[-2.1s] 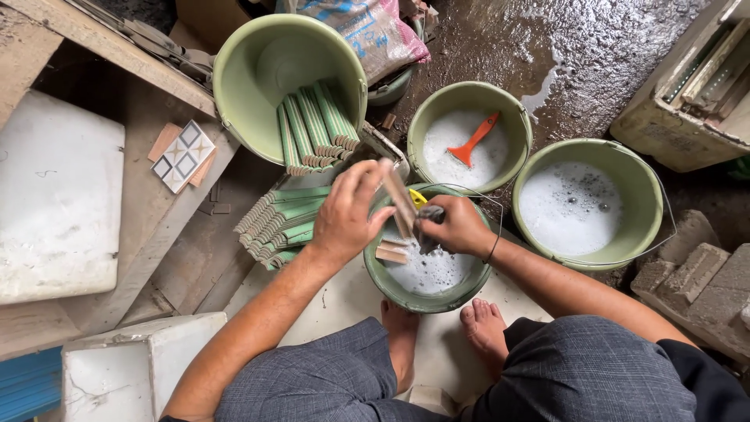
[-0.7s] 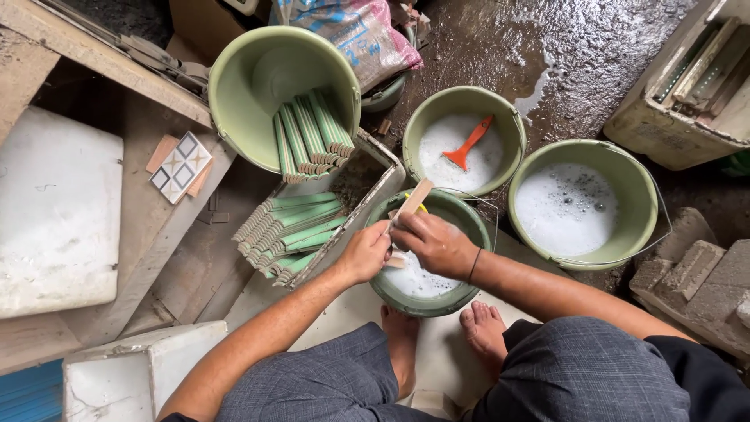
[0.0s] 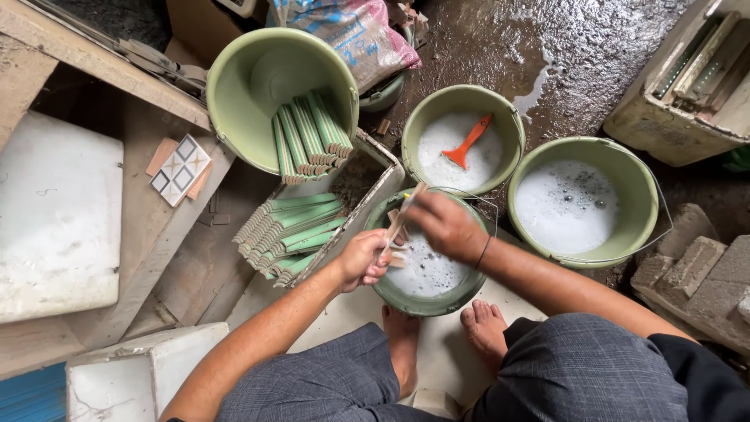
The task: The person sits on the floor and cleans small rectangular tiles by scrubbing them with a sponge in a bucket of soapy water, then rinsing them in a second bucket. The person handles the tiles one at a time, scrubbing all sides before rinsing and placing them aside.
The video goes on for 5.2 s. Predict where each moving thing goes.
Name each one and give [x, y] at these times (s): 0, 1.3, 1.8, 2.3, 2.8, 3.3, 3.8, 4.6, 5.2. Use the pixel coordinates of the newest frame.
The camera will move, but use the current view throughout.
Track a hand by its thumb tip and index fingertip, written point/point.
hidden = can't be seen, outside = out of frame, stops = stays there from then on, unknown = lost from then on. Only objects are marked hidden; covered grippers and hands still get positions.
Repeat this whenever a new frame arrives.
long green tile with tan back: [401, 218] [412, 211] [401, 220] [410, 211] [399, 222] [403, 222] [401, 224] [386, 246] [401, 211]
gray scrubbing sponge: [410, 202] [395, 221] [424, 199] [449, 178] [441, 194] [425, 222] [425, 219] [427, 207] [450, 182]
left hand: [386, 242]/[394, 241] [385, 240]/[387, 241] [382, 237]/[379, 242] [384, 240]/[381, 243] [392, 227]/[393, 242] [395, 231]/[394, 249] [395, 225]/[395, 249] [395, 217]/[398, 242] [390, 229]/[399, 221]
right hand: [414, 220]/[403, 210] [396, 240]/[386, 236] [425, 200]/[419, 192] [448, 184]/[440, 171] [430, 194]/[425, 181] [412, 227]/[418, 218] [409, 224]/[413, 208] [406, 222]/[412, 201] [444, 183]/[438, 165]

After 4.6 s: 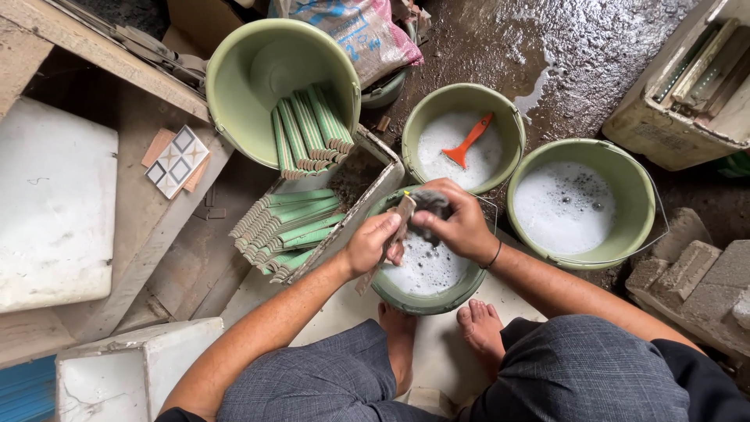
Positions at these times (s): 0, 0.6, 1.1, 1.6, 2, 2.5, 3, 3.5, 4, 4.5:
long green tile with tan back: [388, 241] [402, 207] [400, 210] [399, 213] [402, 211] [393, 216] [382, 220] [400, 209] [548, 172] hidden
gray scrubbing sponge: [429, 204] [452, 180] [427, 185] [418, 189] [421, 187] [394, 244] [416, 251] [428, 247] stops
left hand: [398, 213]/[400, 237] [392, 225]/[401, 217] [390, 243]/[396, 213] [386, 236]/[400, 210] [390, 234]/[402, 207] [377, 202]/[394, 201] [385, 211]/[399, 205] [404, 209]/[415, 190] [556, 164]/[560, 159] [541, 194]/[542, 187]
right hand: [409, 218]/[415, 197] [448, 180]/[443, 161] [433, 184]/[426, 171] [428, 192]/[418, 183] [432, 193]/[421, 183] [402, 249]/[390, 238] [409, 253]/[397, 239] [566, 152]/[566, 144] [569, 177]/[574, 187] [565, 150]/[550, 160]

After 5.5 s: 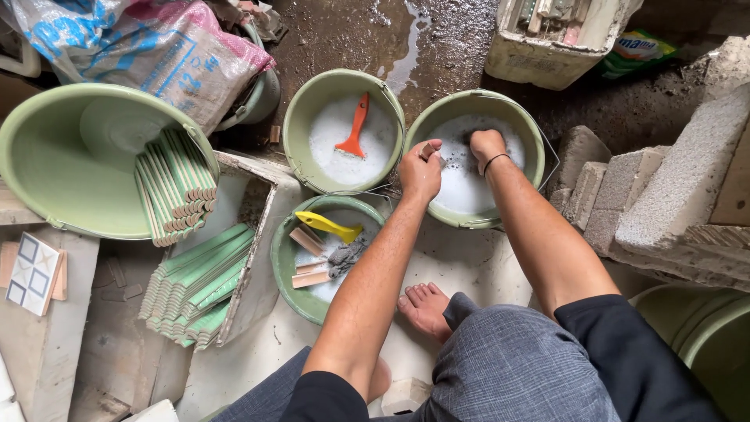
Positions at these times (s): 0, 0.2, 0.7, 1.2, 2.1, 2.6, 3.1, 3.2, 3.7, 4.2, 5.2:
left hand: [438, 156]/[442, 146] [436, 157]/[439, 150] [442, 155]/[445, 149] [439, 158]/[445, 147] [445, 144]/[450, 129] [449, 142]/[455, 129] [450, 142]/[453, 131] [452, 141]/[452, 132] [449, 136]/[442, 134] [436, 145]/[445, 125] [443, 137]/[440, 122]
right hand: [470, 136]/[473, 138] [461, 122]/[457, 130] [448, 115]/[443, 114] [474, 138]/[482, 140] [470, 113]/[466, 109] [470, 127]/[477, 127] [477, 133]/[491, 137] [481, 130]/[493, 135] [478, 130]/[486, 136] [446, 114]/[434, 113] [470, 127]/[474, 129]

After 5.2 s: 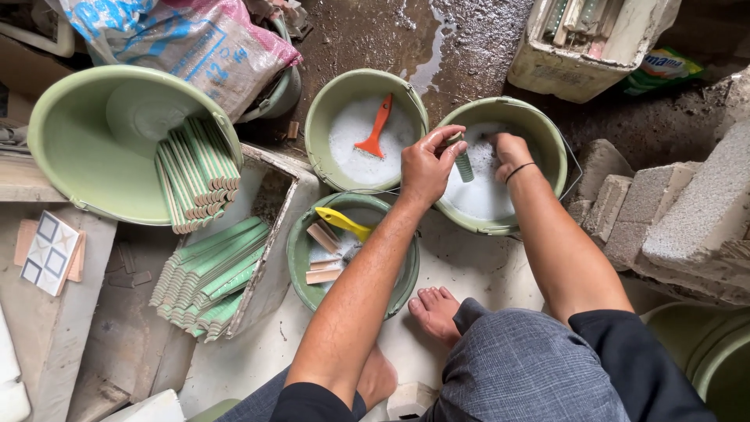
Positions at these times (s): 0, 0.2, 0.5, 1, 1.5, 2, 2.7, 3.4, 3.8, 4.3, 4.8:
long green tile with tan back: [461, 158] [466, 164] [462, 149] [465, 141] [462, 142] [465, 144] [478, 141] [465, 140] [476, 146] [481, 137] [485, 141]
left hand: [463, 142]/[461, 127] [462, 148]/[463, 129] [479, 150]/[481, 136] [467, 149]/[470, 133] [472, 148]/[473, 132] [470, 150]/[470, 135] [487, 147]/[486, 131] [471, 145]/[468, 130] [490, 148]/[494, 132] [488, 143]/[486, 124] [474, 153]/[475, 134]
right hand: [485, 135]/[488, 138] [489, 110]/[481, 127] [473, 125]/[462, 121] [488, 125]/[482, 122] [482, 136]/[477, 141] [498, 119]/[486, 127] [512, 107]/[506, 100] [501, 114]/[495, 128] [500, 115]/[483, 107] [483, 139]/[493, 146] [488, 115]/[468, 121]

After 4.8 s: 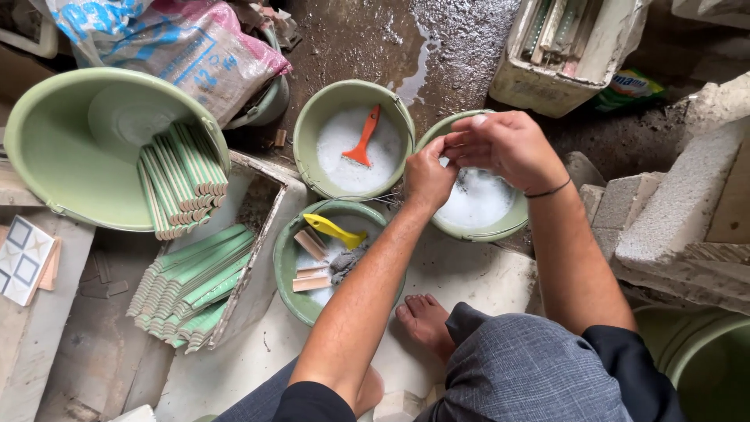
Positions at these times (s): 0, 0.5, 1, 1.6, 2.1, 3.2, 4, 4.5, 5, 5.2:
long green tile with tan back: [467, 148] [472, 152] hidden hidden hidden [22, 214] [119, 212] [147, 190] [153, 192] [153, 192]
gray scrubbing sponge: [345, 263] [345, 263] [345, 263] [345, 263] [345, 263] [345, 263] [345, 263] [345, 263] [334, 274] [357, 274]
left hand: [457, 160]/[458, 142] [473, 158]/[478, 135] [449, 185]/[457, 166] [445, 181]/[450, 173] [444, 186]/[451, 178] [26, 213]/[8, 188] [184, 219]/[179, 216] [212, 198]/[197, 184] [204, 192]/[167, 171] [281, 246]/[283, 249]
right hand: [469, 123]/[451, 128] [490, 164]/[485, 154] [481, 184]/[473, 177] [480, 184]/[473, 176] [481, 185]/[475, 178] [458, 143]/[452, 135] [286, 210]/[287, 208] [342, 247]/[354, 246] [334, 276]/[303, 289] [362, 277]/[366, 280]

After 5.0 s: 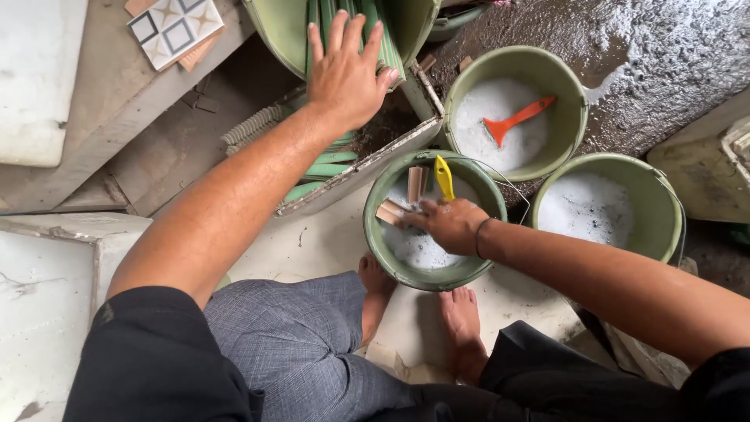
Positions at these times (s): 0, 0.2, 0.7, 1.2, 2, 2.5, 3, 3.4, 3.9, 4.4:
gray scrubbing sponge: [418, 220] [430, 232] [433, 234] [433, 205] [422, 180] [423, 184] [424, 186] [420, 189] [419, 189] [423, 194]
long green tile with tan back: [394, 209] [394, 209] [409, 216] [409, 190] [408, 188] [410, 182] [409, 176] stops
left hand: [397, 72]/[377, 25] [425, 170]/[421, 173] [399, 212]/[395, 212] [414, 196]/[416, 185] [401, 186]/[410, 183] [405, 184]/[410, 181] [410, 180]/[413, 173] [409, 178]/[411, 172] [406, 176]/[411, 171] [409, 165]/[414, 160]
right hand: [438, 226]/[397, 217] [449, 241]/[449, 245] [453, 234]/[454, 234] [445, 205]/[436, 185] [427, 197]/[429, 176] [414, 186]/[422, 172] [417, 186]/[423, 180] [413, 187]/[418, 180] stops

